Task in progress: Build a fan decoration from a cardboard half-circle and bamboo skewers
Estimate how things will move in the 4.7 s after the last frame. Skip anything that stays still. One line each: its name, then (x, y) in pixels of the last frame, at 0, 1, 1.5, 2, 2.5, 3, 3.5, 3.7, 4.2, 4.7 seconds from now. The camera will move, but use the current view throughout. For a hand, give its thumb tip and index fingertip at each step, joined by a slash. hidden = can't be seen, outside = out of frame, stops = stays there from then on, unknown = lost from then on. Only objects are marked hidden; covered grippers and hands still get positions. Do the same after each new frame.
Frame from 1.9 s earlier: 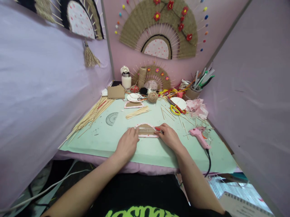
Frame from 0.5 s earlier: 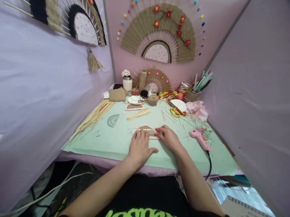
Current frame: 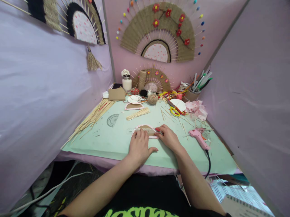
red and silver pen: (159, 131) (160, 132) (160, 135) (160, 135) (161, 135) (164, 131) (164, 117) (160, 114) (157, 118) (157, 117)
left hand: (156, 147)/(147, 132) (159, 149)/(148, 133) (159, 152)/(148, 134) (160, 154)/(147, 135) (159, 154)/(146, 134) (159, 153)/(146, 134) (159, 152)/(146, 134) stops
right hand: (156, 133)/(155, 131) (156, 133)/(154, 131) (157, 133)/(154, 131) (158, 134)/(154, 131) (158, 133)/(155, 131) (160, 129)/(158, 127) (161, 109)/(155, 119) (154, 111)/(152, 116) (150, 119)/(151, 122) (150, 118)/(151, 121)

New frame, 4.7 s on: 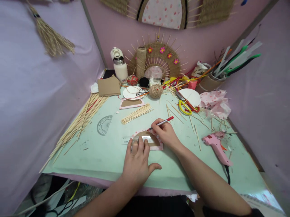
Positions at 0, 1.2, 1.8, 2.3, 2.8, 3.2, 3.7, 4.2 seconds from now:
red and silver pen: (160, 124) (160, 132) stops
left hand: (162, 165)/(146, 140) (159, 160)/(148, 143) (132, 142)/(136, 136) (155, 157)/(152, 143) (163, 163)/(149, 139) (163, 163)/(150, 141) stops
right hand: (151, 124)/(153, 128) (155, 144)/(154, 133) stops

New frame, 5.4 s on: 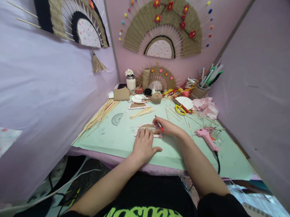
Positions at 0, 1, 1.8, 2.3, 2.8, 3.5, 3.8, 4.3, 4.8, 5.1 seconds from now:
red and silver pen: (159, 124) (159, 121) (157, 118) stops
right hand: (156, 132)/(154, 125) (155, 126)/(153, 120) (149, 118)/(149, 120) (151, 116)/(149, 120) (151, 117)/(150, 120) (153, 116)/(153, 120) (151, 118)/(151, 122) stops

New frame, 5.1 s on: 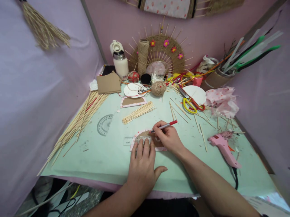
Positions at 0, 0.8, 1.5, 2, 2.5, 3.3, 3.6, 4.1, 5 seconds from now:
red and silver pen: (163, 127) (161, 128) (161, 127) (160, 128) (160, 128) (161, 128) (165, 129) (165, 138) (156, 156)
left hand: (165, 165)/(153, 142) (165, 164)/(153, 142) (166, 165)/(153, 142) (166, 165)/(153, 142) (165, 164)/(153, 142) (166, 165)/(153, 142) (165, 164)/(153, 142) (159, 161)/(155, 145) (143, 145)/(146, 136)
right hand: (154, 127)/(155, 132) (153, 128)/(153, 133) (152, 129)/(152, 133) (152, 129)/(153, 134) (152, 129)/(153, 134) (152, 128)/(153, 133) (157, 128)/(154, 125) (161, 145)/(159, 141) (153, 154)/(150, 148)

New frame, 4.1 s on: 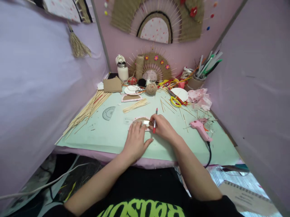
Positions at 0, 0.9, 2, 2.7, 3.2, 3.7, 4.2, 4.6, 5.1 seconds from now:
red and silver pen: (155, 121) (149, 135) (153, 132) (145, 139) (146, 139) (146, 139) (164, 136) (158, 136) (148, 141)
left hand: (151, 138)/(147, 126) (138, 126)/(141, 121) (140, 130)/(142, 123) (140, 130)/(139, 119) (130, 117)/(130, 113) (139, 127)/(140, 120) (138, 127)/(140, 121) (138, 127)/(141, 122) (139, 127)/(140, 123)
right hand: (152, 127)/(151, 123) (146, 134)/(144, 129) (149, 131)/(145, 124) (140, 140)/(138, 133) (140, 141)/(137, 132) (140, 141)/(138, 137) (156, 131)/(158, 134) (151, 133)/(153, 136) (143, 140)/(139, 135)

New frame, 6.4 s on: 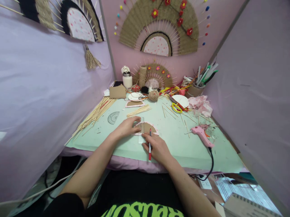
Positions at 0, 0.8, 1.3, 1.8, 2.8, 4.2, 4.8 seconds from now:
red and silver pen: (150, 144) (151, 144) (158, 141) (155, 142) (157, 115) (152, 118) (153, 118)
left hand: (140, 128)/(142, 119) (144, 130)/(144, 128) stops
right hand: (145, 143)/(141, 137) (145, 143)/(143, 138) (151, 139)/(153, 141) (149, 140)/(148, 139) (151, 114)/(148, 116) (148, 118)/(146, 122) (148, 120)/(147, 122)

